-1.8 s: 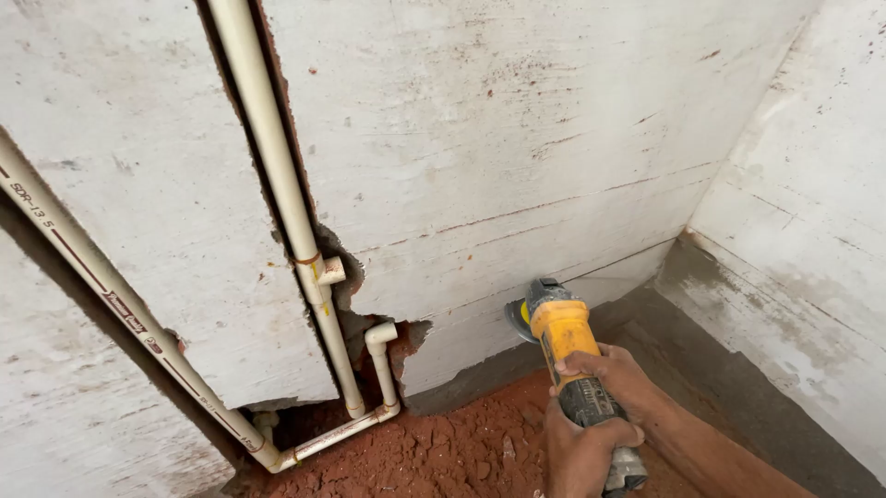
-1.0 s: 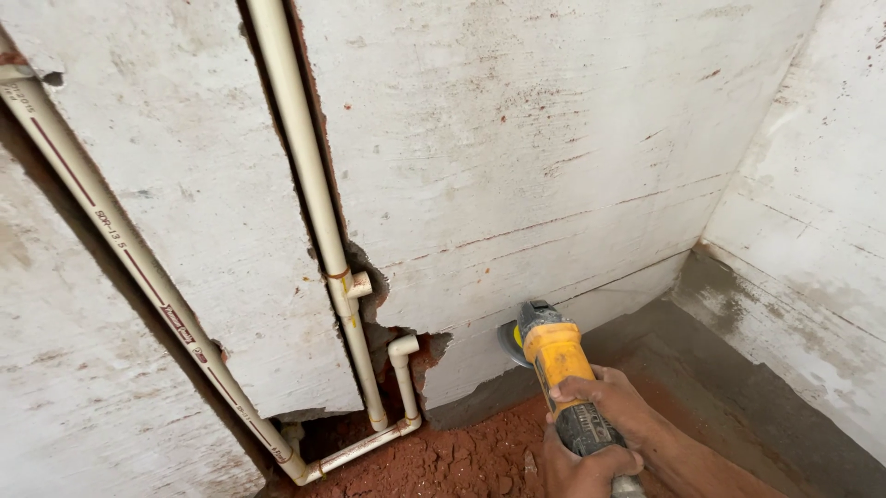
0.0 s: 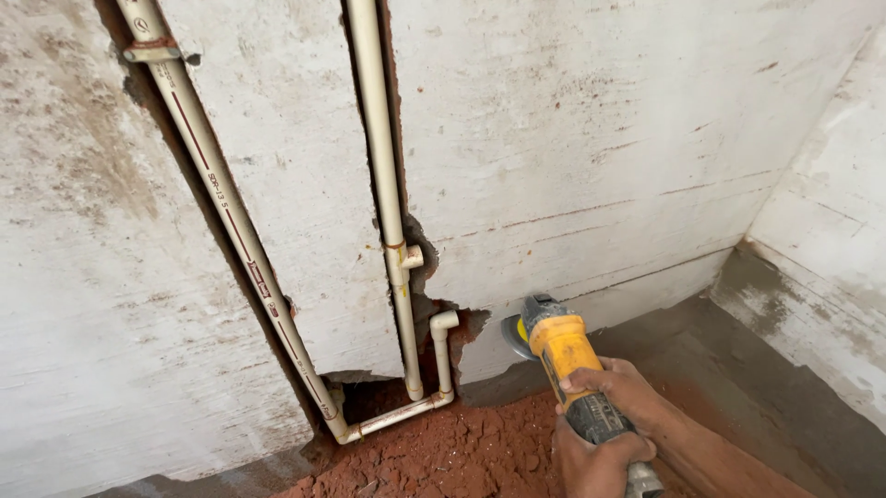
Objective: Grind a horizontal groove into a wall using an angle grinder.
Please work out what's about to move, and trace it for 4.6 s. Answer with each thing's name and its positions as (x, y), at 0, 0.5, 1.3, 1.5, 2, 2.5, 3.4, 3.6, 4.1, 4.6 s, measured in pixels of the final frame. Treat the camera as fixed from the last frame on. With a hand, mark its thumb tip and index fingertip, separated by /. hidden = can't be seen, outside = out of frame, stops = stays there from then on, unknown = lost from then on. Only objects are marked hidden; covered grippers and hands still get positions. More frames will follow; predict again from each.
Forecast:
yellow and black angle grinder: (573, 365) (565, 370) (560, 368) (555, 373) (541, 367) (667, 343) (791, 266) (792, 262) (787, 261) (784, 262)
left hand: (643, 446)/(599, 402) (632, 453)/(586, 408) (631, 453)/(590, 412) (624, 455)/(577, 413) (626, 450)/(567, 421) (741, 413)/(703, 365) (858, 310)/(838, 298) (857, 305)/(833, 295) (850, 303)/(816, 285) (849, 303)/(825, 290)
right hand: (567, 382)/(563, 379) (559, 389)/(555, 382) (559, 390)/(551, 381) (550, 392)/(548, 386) (540, 386)/(542, 384) (659, 361)/(648, 362) (765, 277)/(760, 285) stops

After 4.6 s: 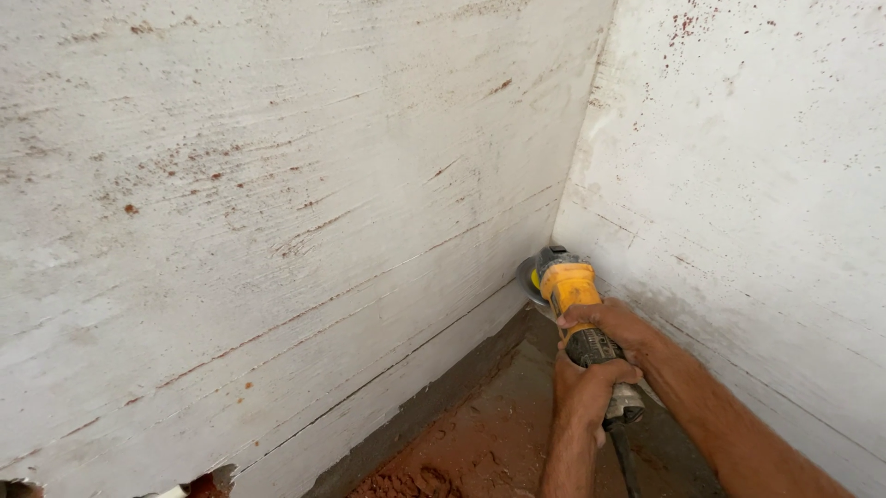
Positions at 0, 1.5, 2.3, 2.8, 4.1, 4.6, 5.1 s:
yellow and black angle grinder: (580, 310) (579, 305) (579, 294) (580, 291) (579, 289) (568, 297) (562, 308)
left hand: (636, 371)/(617, 346) (631, 369)/(604, 338) (631, 352)/(598, 326) (631, 350)/(597, 323) (627, 349)/(602, 318) (620, 356)/(605, 334) (615, 368)/(597, 343)
right hand: (564, 320)/(565, 323) (565, 317)/(565, 322) (564, 305)/(564, 313) (565, 303)/(564, 309) (567, 300)/(573, 311) (557, 309)/(560, 316) (551, 320)/(553, 326)

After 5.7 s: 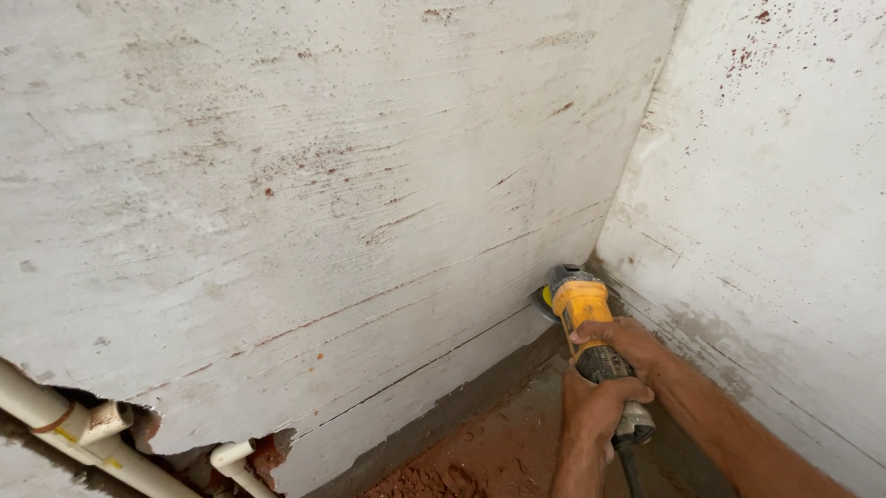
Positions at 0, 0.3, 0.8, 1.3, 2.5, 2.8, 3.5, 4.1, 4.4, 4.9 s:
yellow and black angle grinder: (590, 325) (585, 330) (581, 336) (573, 343) (545, 357) (538, 362) (523, 373) (509, 382) (503, 387) (503, 386)
left hand: (648, 390)/(626, 360) (643, 398)/(619, 370) (637, 405)/(620, 382) (632, 417)/(609, 383) (603, 442)/(578, 398) (597, 447)/(573, 407) (589, 460)/(552, 405) (578, 473)/(537, 410) (574, 477)/(526, 415) (572, 481)/(530, 421)
right hand: (578, 337)/(577, 341) (573, 345)/(573, 347) (566, 351)/(565, 351) (560, 359)/(562, 360) (533, 378)/(534, 373) (524, 383)/(525, 376) (512, 396)/(514, 386) (496, 406)/(501, 398) stops

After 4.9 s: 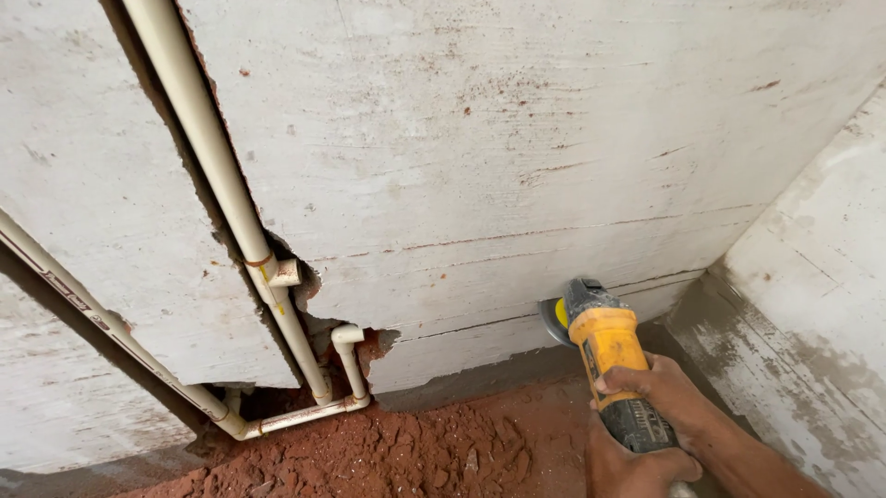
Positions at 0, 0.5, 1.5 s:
yellow and black angle grinder: (616, 360) (612, 370) (581, 375)
left hand: (685, 466)/(636, 401) (698, 414)/(641, 388) (622, 373)/(592, 369)
right hand: (601, 380)/(601, 375) (594, 390)/(594, 386) (571, 402)/(573, 390)

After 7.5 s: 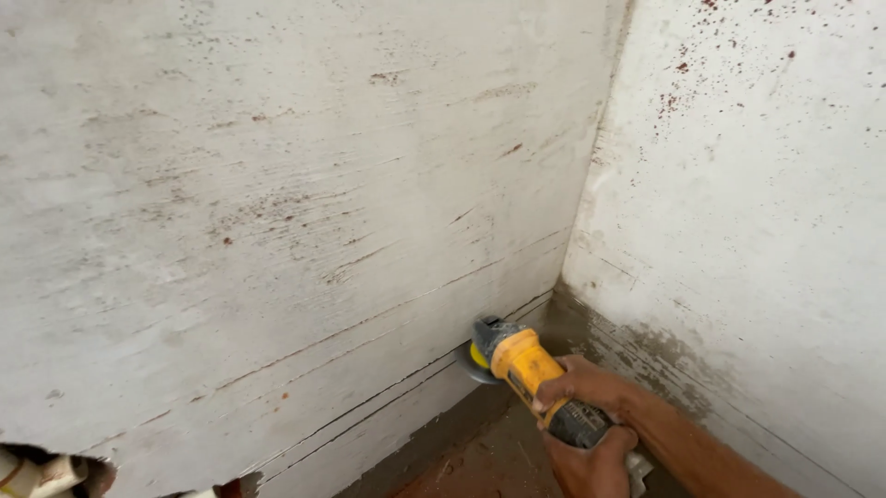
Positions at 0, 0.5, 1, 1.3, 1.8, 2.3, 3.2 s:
yellow and black angle grinder: (541, 379) (579, 339) (594, 325) (597, 323) (676, 439) outside outside
left hand: (626, 425)/(560, 400) (650, 387)/(578, 372) (659, 373)/(594, 348) (658, 374)/(603, 346) unknown
right hand: (539, 403)/(536, 387) (574, 355)/(577, 343) (590, 336)/(588, 340) (590, 336)/(590, 342) (646, 450)/(647, 456) outside outside

